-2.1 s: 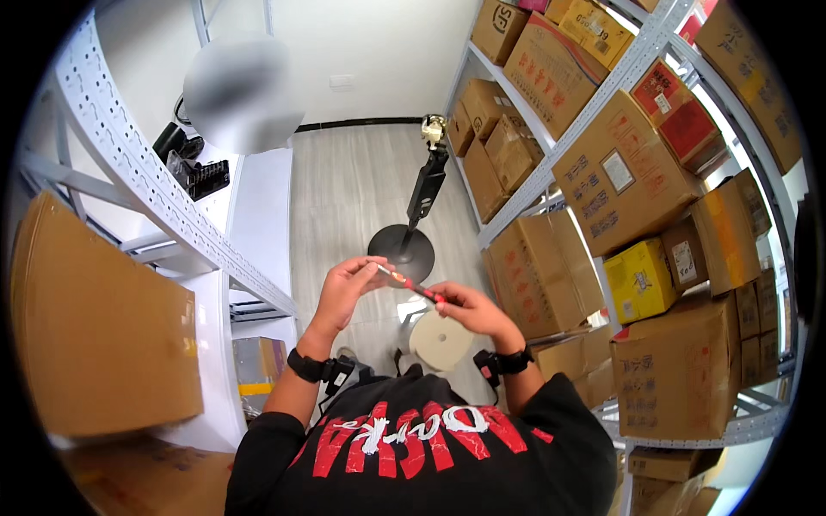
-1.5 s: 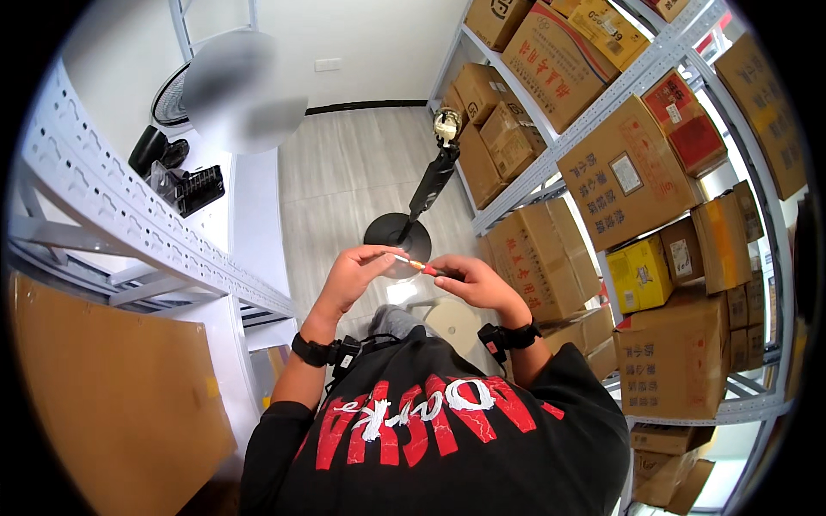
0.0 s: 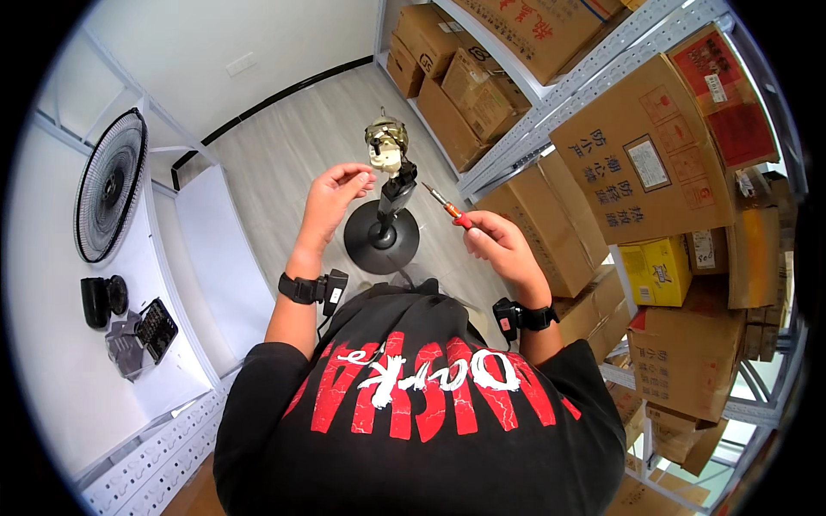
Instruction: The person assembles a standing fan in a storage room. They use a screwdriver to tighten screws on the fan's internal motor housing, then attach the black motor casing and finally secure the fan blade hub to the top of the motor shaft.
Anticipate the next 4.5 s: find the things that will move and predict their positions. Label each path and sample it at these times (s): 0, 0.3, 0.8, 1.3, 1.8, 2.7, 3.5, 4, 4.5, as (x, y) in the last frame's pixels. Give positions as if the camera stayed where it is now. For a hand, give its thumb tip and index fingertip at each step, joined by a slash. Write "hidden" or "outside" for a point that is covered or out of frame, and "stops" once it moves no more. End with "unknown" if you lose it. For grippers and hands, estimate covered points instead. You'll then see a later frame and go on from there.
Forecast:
red and black screwdriver: (454, 213) (460, 210) (440, 218) (459, 221) (472, 224) (476, 209) (454, 182) (480, 193) (480, 189)
left hand: (362, 173)/(369, 169) (368, 175)/(375, 168) (400, 197)/(402, 196) (372, 180)/(356, 143) (388, 170)/(363, 120) (404, 175)/(376, 134) (396, 190)/(344, 154) (394, 163)/(338, 137) (384, 136)/(346, 113)
right hand: (470, 233)/(456, 223) (476, 230)/(461, 222) (457, 233)/(446, 227) (471, 237)/(464, 229) (484, 243)/(479, 234) (491, 224)/(483, 217) (469, 197)/(463, 181) (496, 211)/(492, 195) (497, 204)/(495, 191)

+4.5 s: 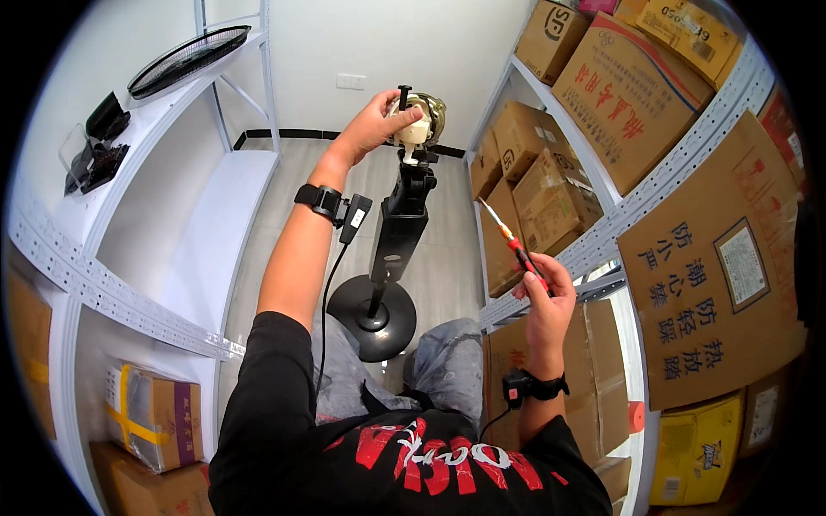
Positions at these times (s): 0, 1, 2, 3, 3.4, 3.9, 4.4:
red and black screwdriver: (512, 241) (512, 172) (481, 129) (476, 124) (456, 120) (439, 115) (444, 112)
left hand: (423, 113)/(400, 94) (438, 157)/(415, 96) (433, 157)/(412, 94) (437, 147)/(404, 100) (434, 146)/(406, 100) (438, 136)/(416, 105) (451, 146)/(414, 101)
right hand: (528, 275)/(533, 254) (481, 218)/(494, 194) (465, 153)/(464, 154) (451, 160)/(462, 151) (437, 172)/(449, 158) (437, 172)/(443, 155) (442, 172)/(451, 147)

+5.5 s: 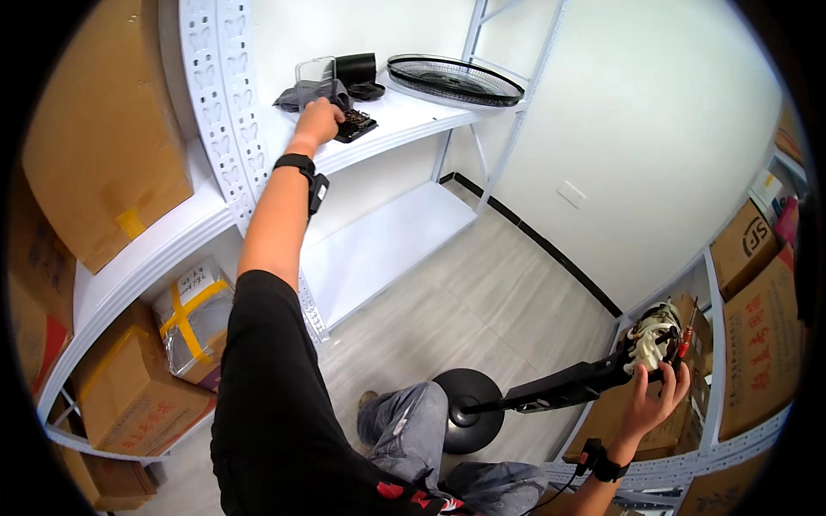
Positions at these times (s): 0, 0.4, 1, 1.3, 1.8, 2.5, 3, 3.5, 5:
red and black screwdriver: (687, 335) (688, 345) (690, 346) (690, 345) (679, 363) (665, 353) (658, 358) (655, 348) (663, 363)
black fan stand with exposed motor: (581, 382) (579, 381) (576, 381) (579, 379) (579, 382) (579, 380) (587, 369) (601, 367) (577, 380)
left hand: (329, 120)/(340, 119) (344, 131)/(350, 126) (338, 131)/(344, 129) (333, 131)/(339, 131) (317, 131)/(325, 133) (329, 165)/(342, 165) (327, 172)/(330, 170) (315, 165)/(322, 157) (330, 167)/(334, 164)
right hand: (645, 366)/(663, 365) (648, 372)/(664, 369) (649, 374)/(665, 370) (651, 374)/(665, 369) (647, 389)/(660, 381) (638, 394)/(648, 384) (631, 391)/(646, 381) (627, 379)/(642, 371) (632, 392)/(642, 386)

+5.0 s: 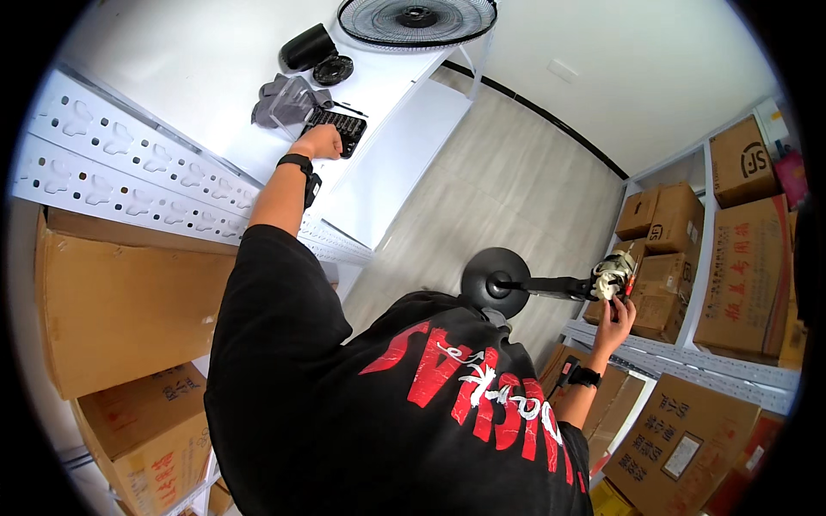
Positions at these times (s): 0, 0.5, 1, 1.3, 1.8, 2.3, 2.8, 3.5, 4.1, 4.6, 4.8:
red and black screwdriver: (631, 283) (627, 282) (627, 281) (627, 279) (621, 280) (618, 271) (612, 269) (620, 269) stops
black fan stand with exposed motor: (565, 288) (567, 287) (562, 288) (562, 286) (570, 285) (580, 292) (588, 293) stops
left hand: (333, 158)/(334, 153) (333, 160)/(335, 153) (333, 160)/(334, 154) (333, 156)/(333, 153) (354, 105)/(352, 103) (564, 238)/(567, 236) (588, 290)/(592, 285) (585, 283)/(588, 277) stops

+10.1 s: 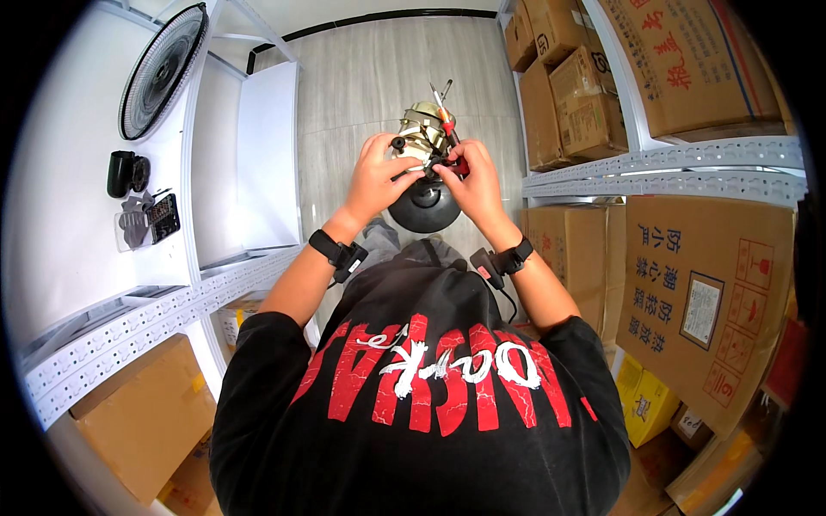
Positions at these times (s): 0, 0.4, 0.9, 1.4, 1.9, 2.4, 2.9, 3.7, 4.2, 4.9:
red and black screwdriver: (449, 125) (448, 126) (480, 121) (476, 173) (460, 164) (455, 159) (437, 159) (448, 147) stops
left hand: (417, 175)/(416, 163) (417, 175)/(418, 166) (416, 174)/(417, 165) (426, 178)/(433, 167) stops
right hand: (437, 168)/(454, 157) (436, 169)/(453, 157) (479, 169)/(484, 143) (479, 182)/(489, 169) (459, 164)/(470, 158) (451, 160)/(462, 154) (432, 164)/(444, 155) (433, 149)/(448, 116) (444, 140)/(464, 134) (453, 138)/(474, 137)

